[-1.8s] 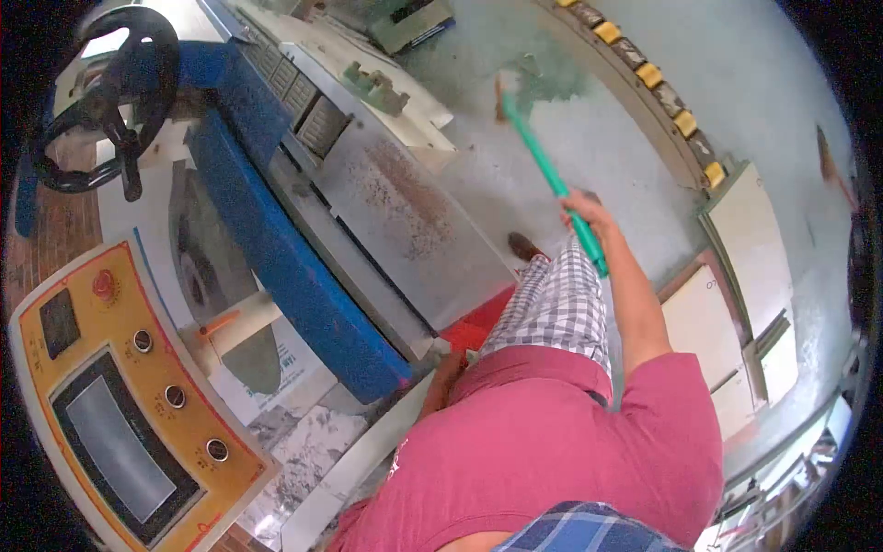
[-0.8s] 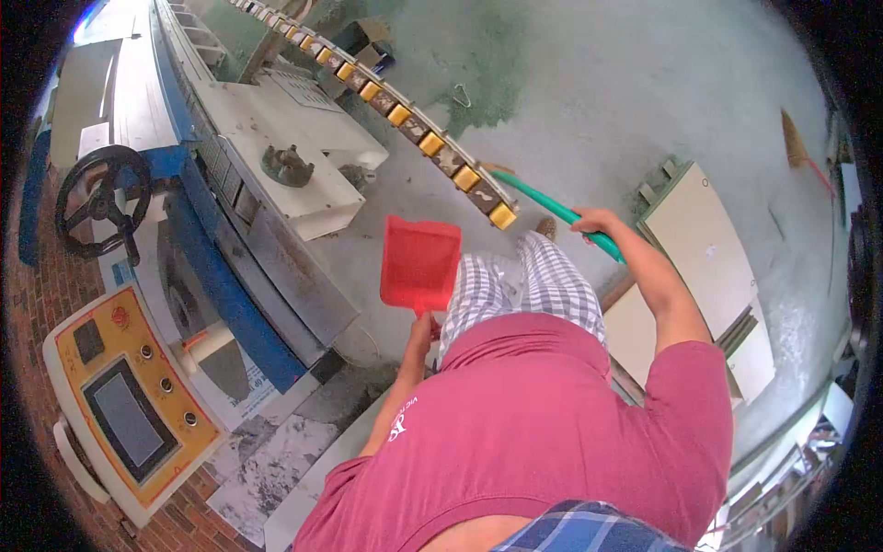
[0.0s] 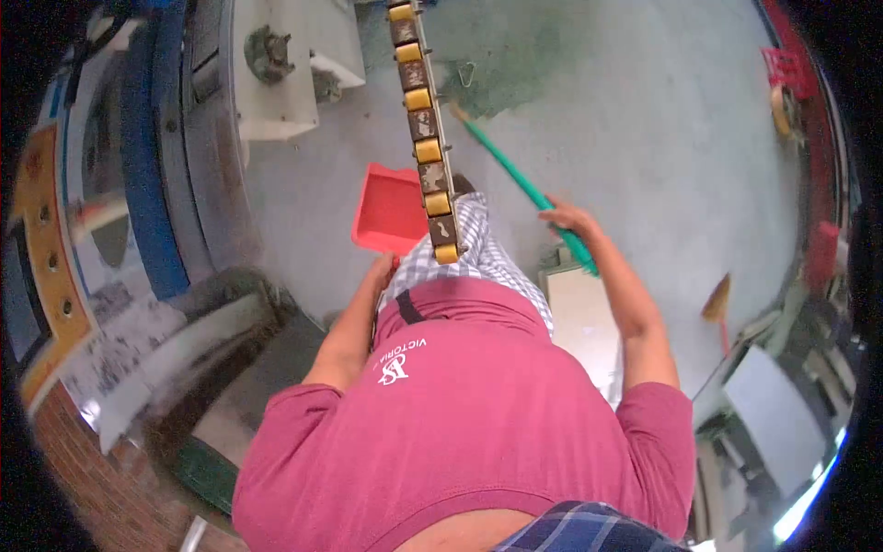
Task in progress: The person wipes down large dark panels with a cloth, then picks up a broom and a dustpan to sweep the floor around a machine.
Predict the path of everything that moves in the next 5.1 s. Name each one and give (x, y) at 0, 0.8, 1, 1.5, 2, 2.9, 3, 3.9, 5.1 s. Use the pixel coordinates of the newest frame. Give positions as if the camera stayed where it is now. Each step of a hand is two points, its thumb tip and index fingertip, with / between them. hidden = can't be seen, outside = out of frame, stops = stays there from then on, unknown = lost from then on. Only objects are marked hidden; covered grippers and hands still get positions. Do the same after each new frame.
green-handled broom: (519, 179) (565, 99) (596, 83) (598, 94) (611, 59) (537, 51) (564, 41) (543, 84) (616, 65)
red plastic dustpan: (390, 213) (399, 227) (431, 225) (470, 218) (473, 203) (473, 216) (473, 213) (469, 177) (484, 162)
pile of green dust and scraps: (486, 77) (486, 77) (486, 77) (486, 77) (486, 77) (535, 23) (548, 19) (560, 40) (560, 40)
left hand: (397, 253)/(400, 260) (420, 258)/(435, 254) (450, 249)/(459, 244) (494, 240)/(501, 233) (498, 229)/(506, 224) (493, 241)/(501, 234) (492, 237)/(500, 230) (488, 212)/(501, 205) (498, 198)/(509, 192)
right hand: (540, 216)/(542, 202) (585, 114)/(584, 115) (622, 100)/(617, 100) (632, 102)/(624, 102) (641, 72)/(634, 71) (557, 55)/(566, 63) (580, 48)/(589, 57) (566, 89)/(559, 91) (635, 77)/(627, 76)

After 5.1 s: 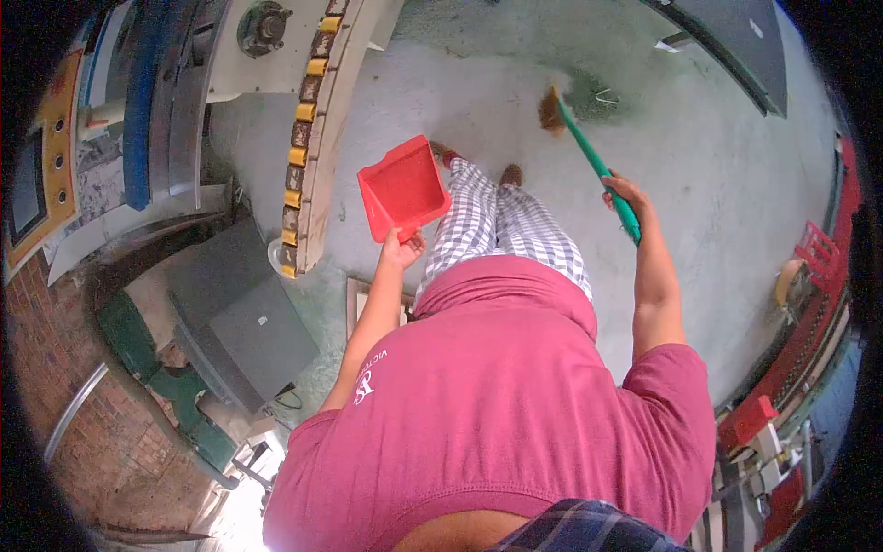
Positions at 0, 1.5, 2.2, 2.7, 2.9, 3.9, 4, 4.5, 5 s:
green-handled broom: (592, 157) (542, 124) (516, 58) (487, 51) (434, 68) (523, 27) (531, 29) (467, 51) (570, 47)
red plastic dustpan: (404, 190) (406, 186) (385, 148) (388, 152) (387, 158) (396, 131) (396, 133) (393, 118) (396, 119)
left hand: (400, 226)/(413, 225) (401, 220)/(415, 220) (371, 187)/(382, 185) (373, 193)/(385, 193) (374, 201)/(385, 202) (382, 179)/(393, 184) (381, 181)/(393, 186) (377, 165)/(388, 173) (379, 164)/(391, 171)
right hand: (601, 180)/(600, 173) (566, 162)/(568, 161) (534, 81)/(541, 87) (513, 71)/(519, 78) (447, 77)/(455, 81) (534, 43)/(534, 49) (539, 49)/(538, 54) (481, 70)/(480, 74) (575, 65)/(576, 71)

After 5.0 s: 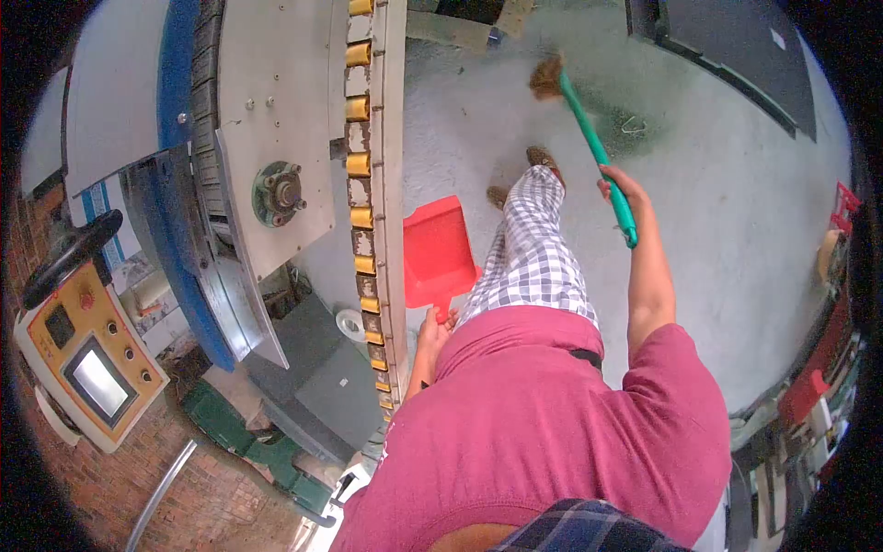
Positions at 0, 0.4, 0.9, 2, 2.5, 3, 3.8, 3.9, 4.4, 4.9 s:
green-handled broom: (593, 144) (559, 162) (472, 153) (525, 106) (502, 147) (550, 149) (486, 88) (519, 90) (635, 104) (632, 99)
red plastic dustpan: (439, 254) (439, 254) (442, 256) (448, 242) (446, 242) (447, 236) (443, 224) (447, 219) (501, 140) (482, 136)
left hand: (436, 306)/(447, 306) (438, 305)/(451, 307) (443, 313)/(455, 313) (451, 297)/(462, 296) (442, 296)/(454, 294) (439, 290)/(453, 289) (444, 276)/(459, 275) (452, 270)/(467, 269) (498, 199)/(512, 202) (484, 187)/(500, 193)
right hand: (601, 168)/(602, 171) (575, 200)/(578, 200) (522, 168)/(525, 160) (547, 139)/(558, 149) (532, 196)/(537, 201) (570, 188)/(572, 194) (492, 111)/(500, 119) (524, 110)/(532, 118) (655, 145)/(654, 147) (647, 137)/(650, 144)

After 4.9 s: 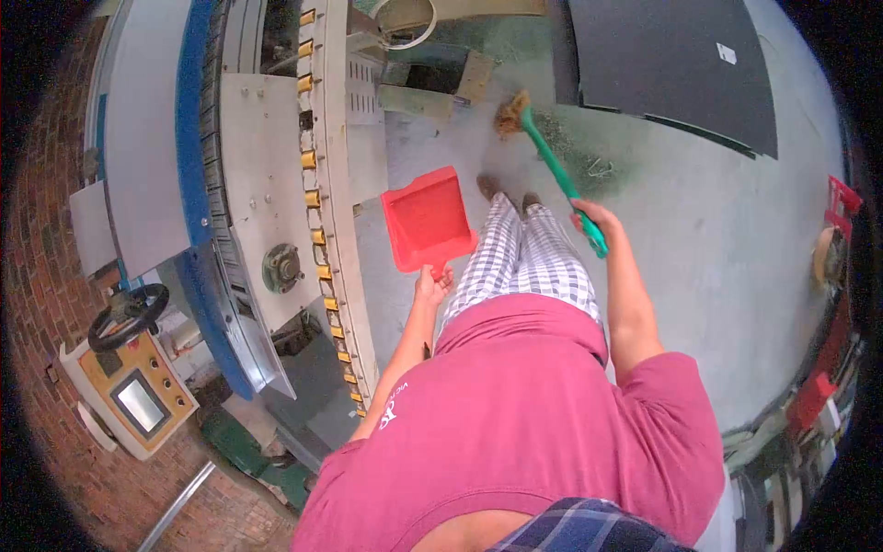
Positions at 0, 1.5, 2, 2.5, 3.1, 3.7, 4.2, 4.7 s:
green-handled broom: (556, 168) (557, 161) (593, 191) (604, 216) (640, 238) (688, 230) (627, 255) (595, 251)
red plastic dustpan: (428, 221) (432, 163) (475, 176) (483, 207) (498, 207) (510, 201) (518, 204) (472, 208)
pile of green dust and scraps: (586, 163) (586, 163) (594, 170) (604, 202) (612, 199) (617, 194) (610, 201) (608, 213)
left hand: (430, 263)/(445, 265) (423, 198)/(436, 201) (450, 209)/(463, 216) (465, 238)/(477, 247) (475, 240)/(485, 247) (480, 229)/(490, 240) (486, 232)/(496, 244) (455, 240)/(465, 244)
right hand: (571, 202)/(575, 208) (563, 190)/(568, 195) (589, 212)/(589, 218) (602, 244)/(602, 242) (636, 255)/(626, 262) (667, 259)/(675, 256) (618, 307)/(627, 292) (590, 301)/(595, 285)

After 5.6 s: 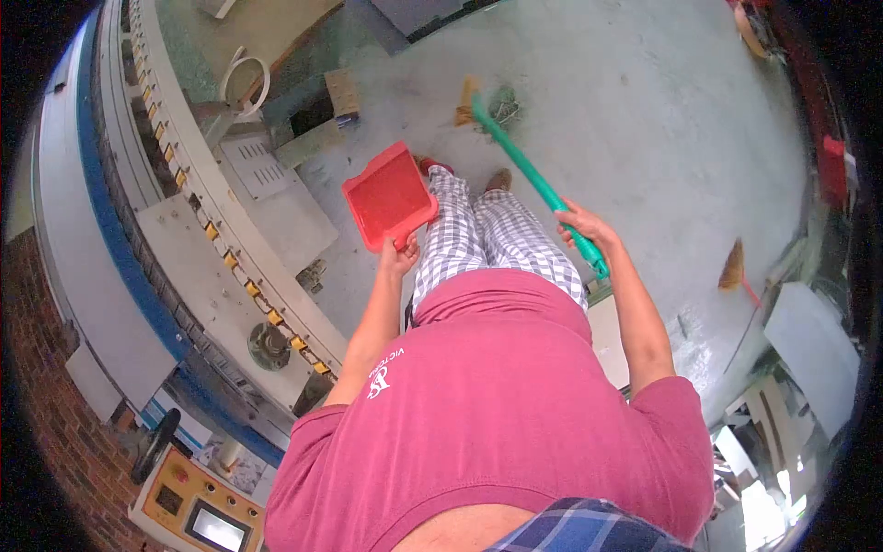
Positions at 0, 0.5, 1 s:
green-handled broom: (527, 168) (527, 176) (529, 200)
right hand: (557, 212)/(557, 197) (549, 208)/(546, 199) (566, 236)/(560, 220)

